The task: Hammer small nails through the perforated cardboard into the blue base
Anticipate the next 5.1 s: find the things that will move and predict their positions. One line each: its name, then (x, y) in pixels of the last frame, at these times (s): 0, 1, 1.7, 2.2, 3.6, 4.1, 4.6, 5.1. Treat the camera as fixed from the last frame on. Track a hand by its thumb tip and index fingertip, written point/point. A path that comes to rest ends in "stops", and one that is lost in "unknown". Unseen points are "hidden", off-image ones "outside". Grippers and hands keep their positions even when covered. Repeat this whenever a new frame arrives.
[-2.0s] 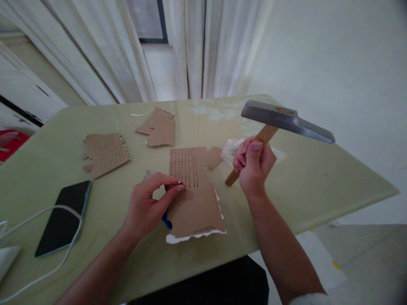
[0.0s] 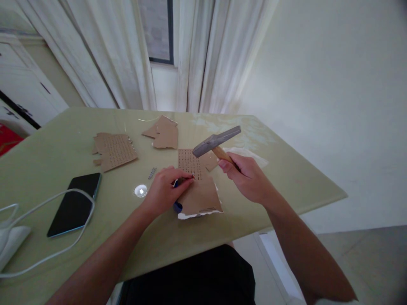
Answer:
hammer with wooden handle: (221, 153) (210, 170) (205, 177) (210, 169) (262, 141) stops
small metal nail: hidden hidden hidden hidden (159, 172) (183, 164) (192, 177) (195, 178)
left hand: (191, 179)/(192, 179) (191, 180)/(194, 180) (195, 188)/(192, 168) (194, 187)/(190, 168) (156, 173)/(155, 176) (182, 160)/(179, 159) (188, 173)/(191, 175) (191, 174)/(195, 177)
right hand: (218, 160)/(230, 174) (212, 177)/(224, 186) (208, 182)/(219, 192) (209, 174)/(222, 185) (257, 142)/(248, 155) stops

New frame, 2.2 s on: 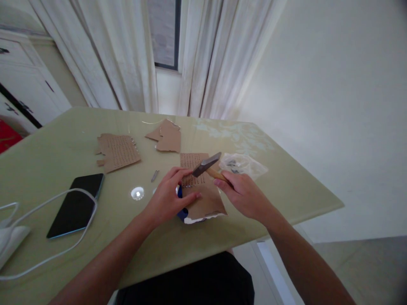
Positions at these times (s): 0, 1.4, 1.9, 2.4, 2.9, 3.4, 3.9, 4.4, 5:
hammer with wooden handle: (214, 174) (265, 149) stops
small metal nail: hidden (157, 176) (181, 171) (189, 187) (192, 188) stops
left hand: (198, 191)/(194, 172) (158, 176)/(156, 178) (187, 164)/(183, 163) (192, 177)/(195, 180) (195, 178)/(199, 181) stops
right hand: (214, 179)/(225, 190) (261, 150)/(251, 162) stops

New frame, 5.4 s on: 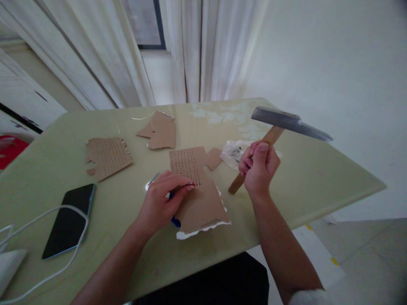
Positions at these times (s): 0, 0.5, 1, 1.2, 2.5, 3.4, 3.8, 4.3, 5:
hammer with wooden handle: (272, 137) (217, 170) (212, 174) (221, 166) (264, 131) (266, 133) (264, 135) stops
small metal nail: hidden hidden hidden hidden hidden (160, 164) (192, 182) (196, 184) (199, 183)
left hand: (190, 185)/(194, 188) (191, 184)/(195, 185) (192, 184)/(196, 187) (192, 184)/(197, 186) (158, 162)/(160, 160) (157, 169)/(157, 169) (188, 180)/(189, 180) (191, 184)/(193, 183) (196, 185)/(197, 186)
right hand: (265, 141)/(252, 156) (217, 182)/(235, 197) (217, 184)/(232, 194) (219, 180)/(234, 193) (256, 135)/(250, 151) (259, 137)/(249, 150) (255, 138)/(246, 150) (254, 139)/(246, 153) (253, 141)/(244, 153)

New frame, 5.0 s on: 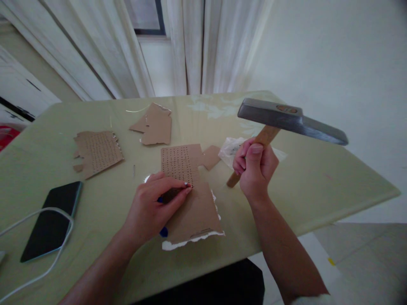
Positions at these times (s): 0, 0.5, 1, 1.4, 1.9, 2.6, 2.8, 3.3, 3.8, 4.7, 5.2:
hammer with wooden handle: (266, 136) (218, 173) (217, 165) (220, 160) (216, 171) (219, 169) (251, 136) (261, 131) (263, 134) (269, 133) (268, 133)
small metal nail: (134, 171) (134, 171) (134, 171) (134, 171) (134, 171) (134, 171) (134, 171) (141, 168) (165, 170) (191, 183) (192, 182)
left hand: (187, 189)/(188, 190) (189, 189)/(192, 188) (190, 186)/(193, 186) (190, 186)/(194, 186) (194, 190)/(193, 186) (194, 191)/(189, 174) (173, 174)/(174, 165) (135, 172)/(135, 176) (164, 169)/(164, 167) (190, 181)/(191, 182) (189, 182)/(193, 184)
right hand: (254, 143)/(243, 155) (215, 182)/(237, 199) (218, 180)/(236, 199) (220, 174)/(236, 195) (217, 183)/(229, 200) (217, 177)/(227, 193) (244, 145)/(239, 161) (255, 136)/(242, 150) (255, 140)/(241, 153) (260, 138)/(246, 151) (261, 137)/(247, 152)

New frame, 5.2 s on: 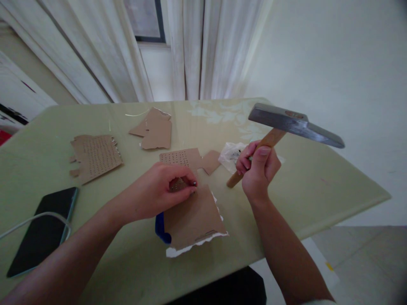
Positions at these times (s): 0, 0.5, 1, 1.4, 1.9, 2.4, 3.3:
hammer with wooden handle: (271, 139) (271, 138) (272, 138) (267, 140) (229, 173) (228, 178) (221, 180)
right hand: (265, 143)/(250, 157) (265, 143)/(249, 157) (265, 144)/(248, 156) (260, 145)/(246, 158) (228, 182)/(250, 199) (229, 189)/(246, 208) (226, 190)/(241, 205)

